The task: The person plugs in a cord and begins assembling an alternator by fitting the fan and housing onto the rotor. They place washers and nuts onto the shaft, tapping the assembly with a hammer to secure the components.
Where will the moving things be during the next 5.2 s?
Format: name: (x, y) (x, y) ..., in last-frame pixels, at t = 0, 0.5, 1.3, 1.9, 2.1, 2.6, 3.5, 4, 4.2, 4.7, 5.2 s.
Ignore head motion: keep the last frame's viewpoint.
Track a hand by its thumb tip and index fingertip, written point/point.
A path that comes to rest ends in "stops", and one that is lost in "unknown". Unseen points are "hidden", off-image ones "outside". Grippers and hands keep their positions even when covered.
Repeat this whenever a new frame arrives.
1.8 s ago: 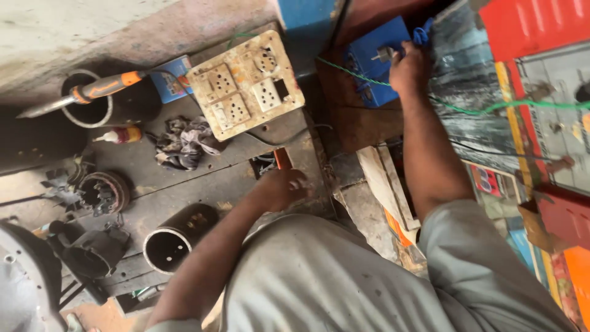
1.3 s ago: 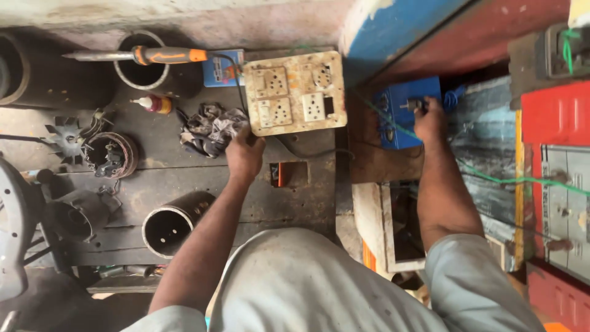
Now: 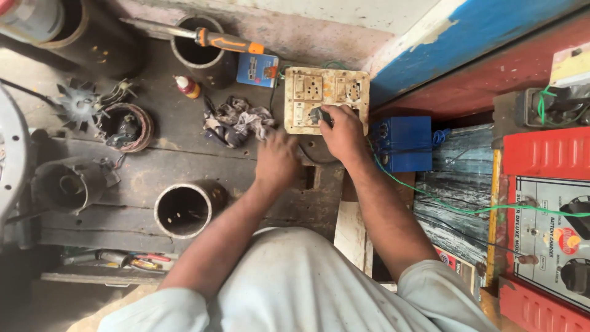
black power plug with cord: (319, 115) (309, 116) (303, 119) stops
crumpled dirty rag: (238, 122) (238, 122) (219, 117) (323, 185) (319, 165) (304, 179) (320, 176) (329, 174) stops
alternator rotor with grey housing: hidden hidden hidden hidden hidden outside outside outside outside outside (101, 299)
left hand: (294, 157)/(294, 139) (235, 260)/(229, 245) (179, 312)/(172, 297) (177, 305)/(167, 293) (178, 300)/(169, 287) (178, 318)/(157, 305) outside outside outside outside/(112, 330) (140, 254)/(164, 246)
right hand: (320, 122)/(322, 106) (306, 119)/(311, 109) (206, 149)/(194, 118) (313, 214)/(311, 197) (304, 199)/(308, 182) (264, 230)/(264, 196) outside/(138, 310) outside outside outside (126, 239)/(126, 220)

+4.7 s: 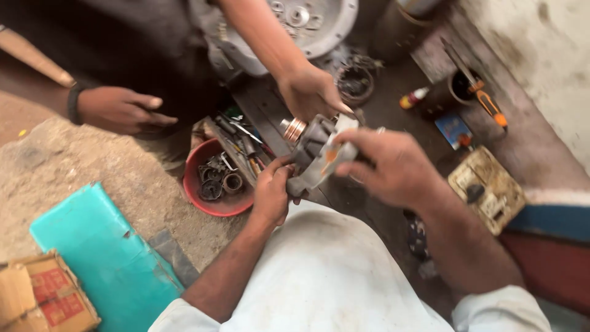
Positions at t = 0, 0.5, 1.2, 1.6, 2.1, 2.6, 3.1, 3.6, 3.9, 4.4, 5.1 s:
alternator rotor with grey housing: (321, 149) (403, 138) (431, 120) (419, 132) (403, 147) (381, 139) (378, 137) (374, 130) (373, 110) (366, 67) (368, 98)
star-shaped metal fan: (343, 46) (343, 46) (343, 46) (343, 46) (343, 46) (343, 46) (343, 46) (343, 46) (343, 46) (361, 47) (391, 50)
left hand: (287, 168)/(299, 159) (351, 142)/(358, 153) (379, 110)/(391, 124) (376, 114)/(384, 113) (362, 135)/(373, 128) (347, 119)/(348, 117) (355, 119)/(356, 122) (352, 125)/(357, 133) (349, 122)/(357, 125) (353, 112)/(358, 114) (349, 121)/(353, 122)
right hand: (338, 170)/(339, 139) (421, 127)/(418, 120) (400, 151)/(410, 140) (375, 177)/(385, 171) (364, 193)/(362, 190) (356, 180)/(355, 178) (365, 193)/(359, 177) (406, 165)/(406, 146) (408, 106)/(409, 97) (320, 33)/(321, 25) (420, 36)/(420, 33)

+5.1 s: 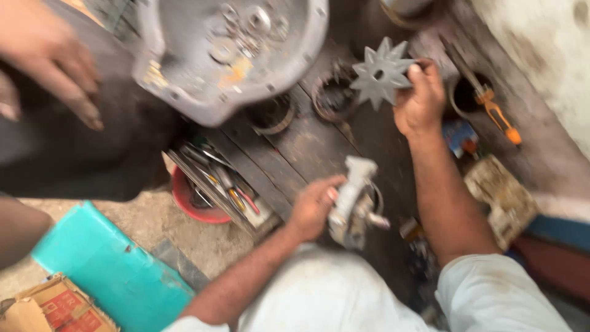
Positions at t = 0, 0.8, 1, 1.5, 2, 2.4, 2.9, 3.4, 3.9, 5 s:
alternator rotor with grey housing: (352, 205) (357, 201) (361, 199) (361, 200) (366, 202) (362, 198) (365, 197) (367, 194) (374, 203) (399, 201)
star-shaped metal fan: (382, 73) (387, 200) (383, 200) (414, 213) (388, 209) (380, 205) (378, 204) (380, 201) (386, 206) (415, 209)
left hand: (334, 192)/(341, 180) (335, 193)/(339, 175) (342, 202)/(347, 171) (343, 224)/(355, 174) (351, 226)/(357, 178) (339, 224)/(353, 177) (342, 223)/(353, 182) (349, 221)/(359, 179) (360, 227)/(361, 180) (379, 227)/(398, 180)
right hand: (415, 68)/(416, 64) (379, 210)/(404, 186) (369, 219)/(402, 185) (420, 248)/(430, 193) (385, 250)/(409, 187) (379, 249)/(400, 186) (391, 248)/(407, 185) (376, 242)/(395, 182) (381, 245)/(403, 183) (414, 234)/(425, 190)

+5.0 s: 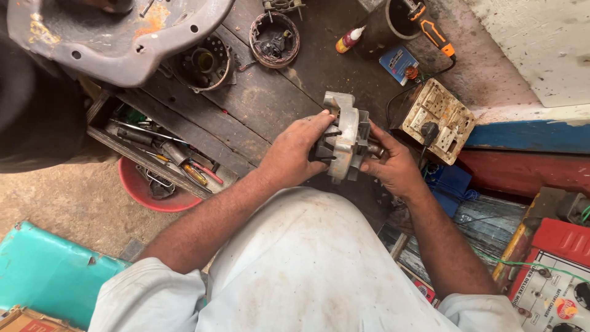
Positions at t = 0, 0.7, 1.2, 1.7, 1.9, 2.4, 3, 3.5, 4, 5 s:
left hand: (325, 166)/(333, 114) (322, 166)/(335, 115) (335, 167)/(346, 112) (333, 158)/(340, 106) (333, 156)/(339, 103) (337, 152)/(338, 100) (334, 157)/(341, 104) (339, 167)/(345, 118) (338, 171)/(340, 118) (331, 169)/(335, 118)
right hand: (360, 167)/(367, 123) (366, 157)/(367, 127) (370, 166)/(369, 124) (371, 156)/(359, 122) (370, 162)/(370, 112) (355, 165)/(369, 114) (365, 159)/(363, 113) (371, 166)/(369, 117) (374, 167)/(369, 121) (354, 178)/(365, 120)

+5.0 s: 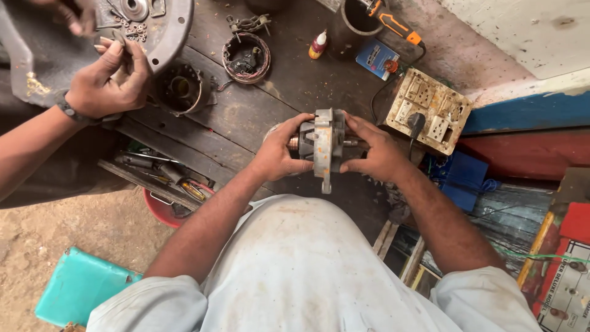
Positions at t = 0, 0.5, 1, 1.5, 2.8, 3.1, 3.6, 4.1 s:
star-shaped metal fan: (340, 142) (345, 141) (380, 144) (394, 145) (402, 145) (396, 137) (362, 159) (335, 114)
right hand: (340, 173)/(345, 113) (343, 166)/(345, 114) (390, 157)/(376, 125) (435, 147)/(386, 116) (445, 151)/(393, 115) (425, 148)/(392, 112) (350, 172)/(361, 146) (338, 120)/(338, 94)

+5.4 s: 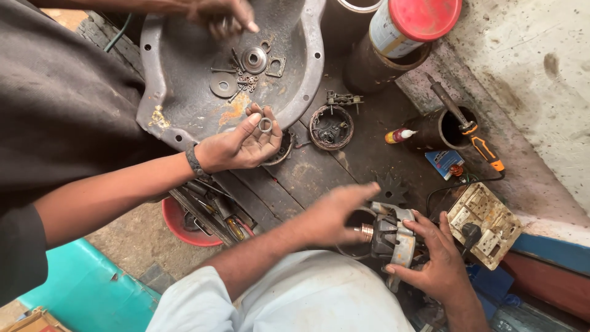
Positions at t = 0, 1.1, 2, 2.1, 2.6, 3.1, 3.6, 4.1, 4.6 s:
alternator rotor with grey housing: (392, 239) (394, 238) (392, 236) (392, 237) (392, 236) (393, 237) (393, 233) (395, 221) (390, 224)
round flanged metal spacer: (254, 60) (254, 60) (233, 33) (219, 35) (228, 64) (225, 46) (311, 176) (310, 169) (310, 169)
large flat metal washer: (223, 85) (223, 85) (223, 85) (223, 85) (228, 67) (227, 48) (314, 179) hidden hidden
left hand: (363, 238)/(375, 185) (229, 96)/(236, 68) (241, 52)/(231, 38) (228, 49)/(215, 36) (222, 60)/(222, 47) (240, 59)/(229, 33) (316, 189)/(317, 169) (406, 243)/(396, 185) (385, 224)/(374, 189)
right hand: (388, 271)/(407, 223) (390, 273)/(407, 224) (387, 272)/(406, 223) (388, 271)/(406, 222) (388, 270)/(406, 222) (389, 270)/(407, 221) (389, 263)/(406, 217) (380, 247)/(398, 199) (401, 245)/(438, 202)

